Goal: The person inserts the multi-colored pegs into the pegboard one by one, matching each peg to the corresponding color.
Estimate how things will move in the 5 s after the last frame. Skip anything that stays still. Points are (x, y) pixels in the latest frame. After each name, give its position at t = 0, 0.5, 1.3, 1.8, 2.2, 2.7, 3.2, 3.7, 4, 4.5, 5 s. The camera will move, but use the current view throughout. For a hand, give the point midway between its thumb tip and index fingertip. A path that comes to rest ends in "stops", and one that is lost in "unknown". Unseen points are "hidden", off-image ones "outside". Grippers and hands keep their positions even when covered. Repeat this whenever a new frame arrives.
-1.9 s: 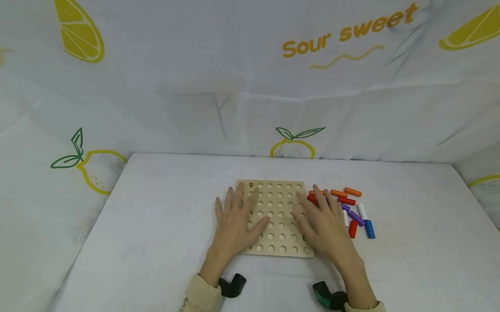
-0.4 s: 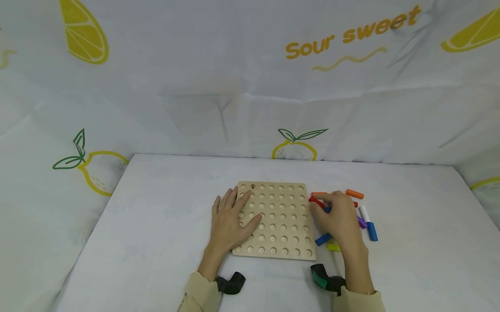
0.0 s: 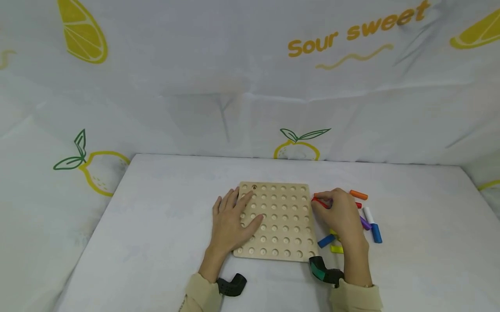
red peg: (320, 202) (320, 201) (318, 199) (313, 190) (305, 186) (293, 182) (285, 184) stops
right hand: (322, 202) (323, 203) (320, 200) (315, 191) (310, 186) (298, 184) (289, 186) stops

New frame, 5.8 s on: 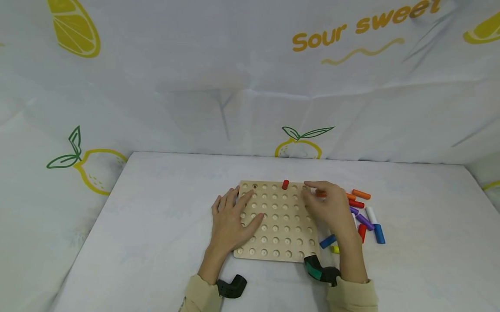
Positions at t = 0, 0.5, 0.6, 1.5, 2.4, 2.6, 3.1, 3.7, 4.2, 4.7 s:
right hand: (310, 188) (327, 191) (330, 192) (358, 198) stops

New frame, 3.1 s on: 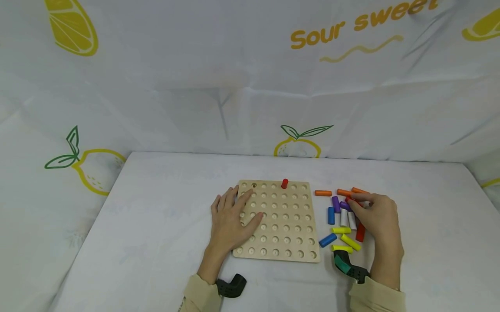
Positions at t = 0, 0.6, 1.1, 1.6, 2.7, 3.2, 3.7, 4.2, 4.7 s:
red peg: (354, 201) (353, 200) (353, 200) (353, 199) (352, 197) (349, 193) (345, 189) (339, 186) (331, 182)
right hand: (358, 202) (357, 200) (357, 200) (357, 200) (355, 196) (353, 193) (349, 190) (346, 186) (337, 183)

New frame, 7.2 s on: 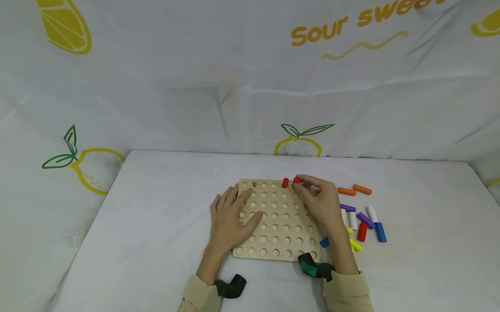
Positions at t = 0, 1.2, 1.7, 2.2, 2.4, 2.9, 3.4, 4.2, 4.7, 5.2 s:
right hand: (302, 182) (301, 183) (302, 183) (304, 182) (304, 182) (303, 183) (306, 182) (321, 193) (339, 206) (361, 218)

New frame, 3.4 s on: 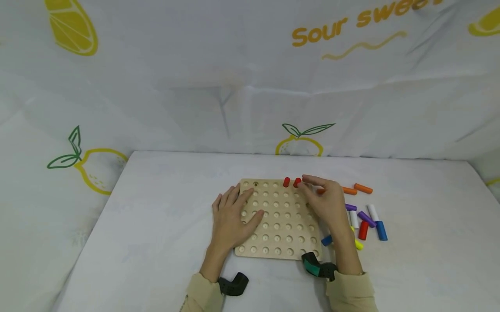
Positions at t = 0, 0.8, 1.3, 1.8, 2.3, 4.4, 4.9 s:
right hand: (307, 181) (322, 192) (340, 205) (362, 217) (369, 221) (370, 228) (370, 229)

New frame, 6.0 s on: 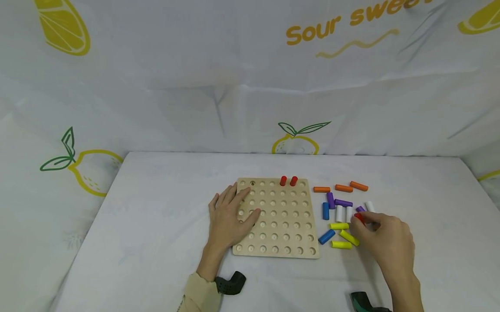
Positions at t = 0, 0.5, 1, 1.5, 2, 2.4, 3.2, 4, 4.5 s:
red peg: (359, 218) (359, 214) (356, 210) (345, 197) (327, 183) (316, 180) (308, 177) stops
right hand: (366, 221) (365, 218) (362, 212) (350, 198) (332, 185) (322, 181) (314, 178) stops

